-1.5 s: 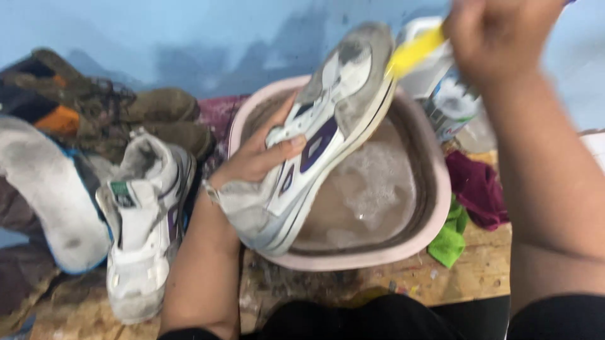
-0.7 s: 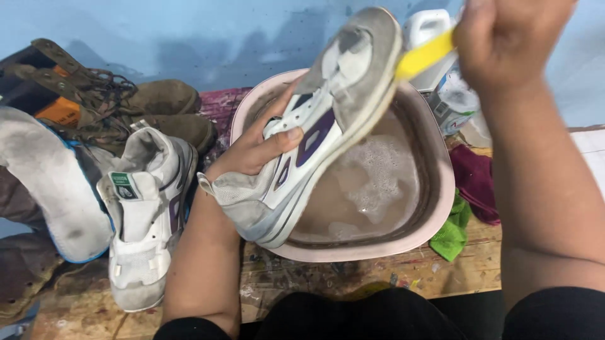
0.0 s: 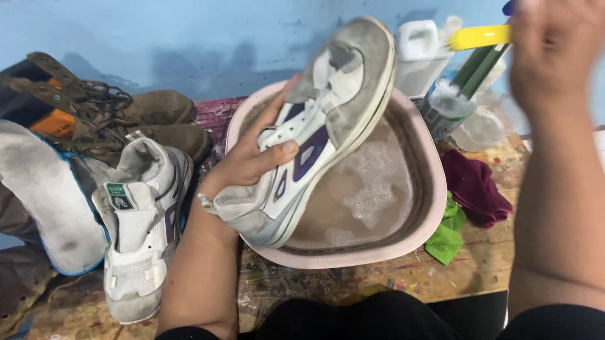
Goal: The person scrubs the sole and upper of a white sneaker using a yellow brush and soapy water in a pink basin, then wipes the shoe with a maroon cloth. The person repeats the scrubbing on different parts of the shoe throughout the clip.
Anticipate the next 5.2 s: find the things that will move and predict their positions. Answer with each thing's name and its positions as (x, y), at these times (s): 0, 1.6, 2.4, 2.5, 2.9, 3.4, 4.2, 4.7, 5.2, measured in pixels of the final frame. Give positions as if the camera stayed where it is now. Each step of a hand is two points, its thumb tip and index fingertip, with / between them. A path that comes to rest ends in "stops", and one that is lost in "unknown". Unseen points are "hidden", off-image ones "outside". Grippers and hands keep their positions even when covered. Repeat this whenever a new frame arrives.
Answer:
white and grey sneaker with purple panels: (304, 142) (281, 122) (294, 135) (289, 135) (288, 133) (303, 147) (300, 149) (300, 150) (300, 159)
yellow brush: (493, 36) (540, 68) (403, 51) (344, 132) (354, 127) (408, 70) (414, 67) (421, 66) (407, 109)
left hand: (294, 144)/(292, 83) (268, 121)/(280, 103) (283, 130)/(285, 87) (280, 124)/(281, 85) (284, 130)/(288, 83) (288, 141)/(289, 97) (287, 140)/(292, 100) (286, 148)/(292, 108) (288, 151)/(298, 106)
right hand: (529, 7)/(535, 50) (551, 74)/(533, 63) (424, 28)/(423, 38) (368, 93)/(378, 86) (398, 79)/(410, 81) (430, 39)/(439, 54) (440, 32)/(453, 54) (448, 46)/(456, 50) (441, 62)/(452, 78)

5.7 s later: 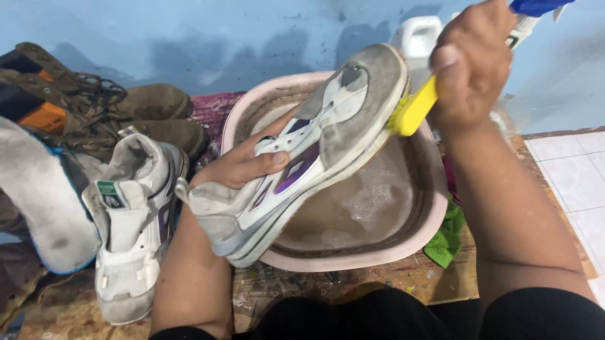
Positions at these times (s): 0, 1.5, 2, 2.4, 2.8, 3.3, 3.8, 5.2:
white and grey sneaker with purple panels: (296, 161) (296, 158) (301, 152) (294, 140) (282, 122) (249, 111) (263, 117) (287, 127)
yellow brush: (425, 99) (425, 83) (365, 150) (396, 81) (406, 159) (496, 191) (527, 137) (485, 106)
maroon cloth: (451, 179) (451, 179) (451, 179) (451, 179) (451, 179) (451, 179) (451, 179) outside
left hand: (286, 155)/(301, 108) (287, 156)/(300, 106) (288, 145)/(295, 98) (284, 138)/(297, 88) (266, 121)/(269, 85) (232, 109)/(236, 72) (248, 117)/(243, 76) (255, 128)/(234, 68)
right hand: (455, 39)/(450, 65) (455, 58)/(450, 66) (461, 104)/(457, 100) (487, 49)/(468, 66) (422, 167)/(426, 152) (512, 221)/(518, 204) (557, 176)/(555, 173) outside

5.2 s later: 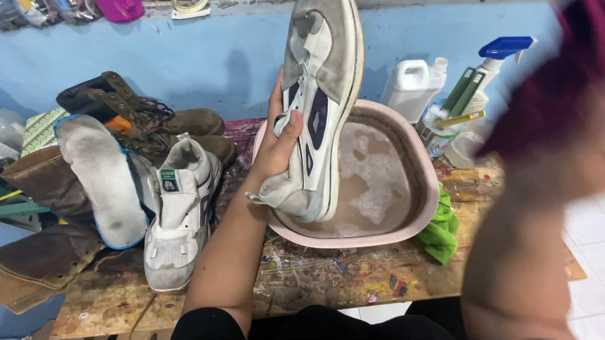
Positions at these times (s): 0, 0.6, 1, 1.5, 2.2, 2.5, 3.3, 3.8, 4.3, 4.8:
white and grey sneaker with purple panels: (315, 118) (284, 101) (289, 110) (275, 110) (251, 100) (251, 109) (209, 107) (251, 101) (250, 101) (245, 104)
yellow brush: (460, 119) (460, 119) (460, 119) (460, 119) (460, 119) (460, 119) (460, 119) (460, 119) (470, 98) (477, 97)
maroon cloth: (558, 85) (316, 158) (379, 205) (318, 162) (308, 168) (311, 200) (477, 214) (484, 210) stops
left hand: (295, 115)/(280, 78) (267, 107)/(245, 76) (268, 103)/(250, 78) (253, 106)/(234, 78) (238, 108)/(235, 94) (228, 106)/(226, 91) (280, 144)/(280, 132) (283, 138)/(284, 128) stops
right hand: (570, 78)/(599, 36) (329, 186)/(307, 169) (394, 190)/(369, 171) (311, 200)/(307, 174) (291, 213)/(306, 147) (309, 221)/(307, 207) (474, 237)/(480, 211) (497, 115)/(501, 103) (498, 99)/(492, 92) (518, 108)/(505, 99)

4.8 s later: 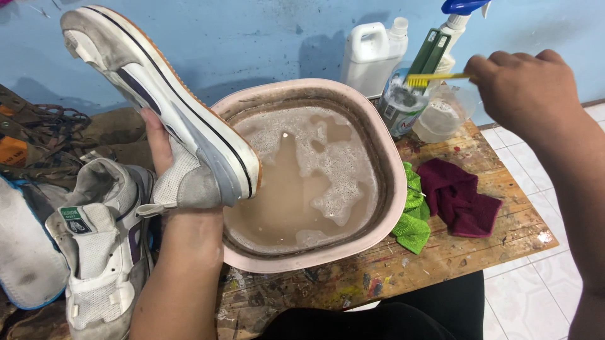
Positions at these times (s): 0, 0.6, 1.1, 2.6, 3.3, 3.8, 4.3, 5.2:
white and grey sneaker with purple panels: (168, 111) (164, 112) (182, 121) (181, 128) (188, 126) (188, 126) (206, 130) (218, 133)
yellow brush: (442, 77) (450, 117) (429, 111) (279, 150) (260, 193) (266, 193) (277, 176) (286, 159)
left hand: (222, 147)/(227, 133) (242, 96)/(247, 83) (155, 115)/(163, 100) (141, 123)/(139, 104) (142, 121)/(145, 105) (144, 120)/(144, 104) (159, 116)/(153, 102) (177, 118)/(164, 95)
right hand: (489, 89)/(474, 77) (479, 109)/(468, 116) (452, 101)/(441, 102) (285, 109)/(300, 113) (266, 126)/(287, 138) (276, 127)/(285, 138) (278, 111)/(290, 126) (277, 118)/(297, 121)

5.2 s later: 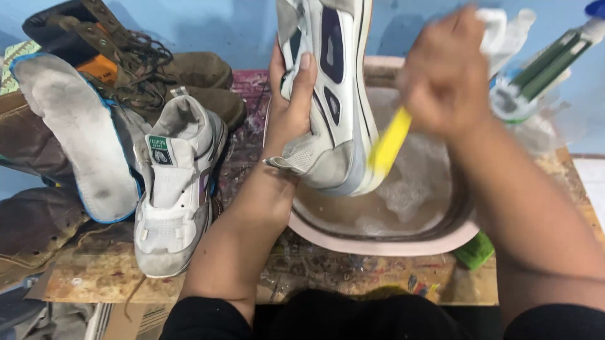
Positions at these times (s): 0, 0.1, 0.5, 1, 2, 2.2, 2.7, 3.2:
white and grey sneaker with purple panels: (329, 90) (328, 93) (328, 90) (320, 88) (323, 85) (310, 71) (306, 71) (310, 65)
yellow brush: (395, 132) (390, 129) (396, 127) (388, 157) (447, 103) (446, 140) (474, 143) (467, 146)
left hand: (305, 62)/(280, 38) (305, 61)/(277, 38) (305, 61)/(279, 36) (299, 59)/(277, 39) (297, 58)/(273, 27) (286, 54)/(290, 36) (276, 61)/(304, 54) (281, 54)/(311, 52)
right hand: (403, 85)/(427, 93) (402, 74)/(417, 91) (405, 74)/(418, 90) (400, 100)/(416, 115) (469, 45)/(484, 81) (467, 139)/(468, 153) (462, 166)/(468, 168) (462, 164)/(469, 158)

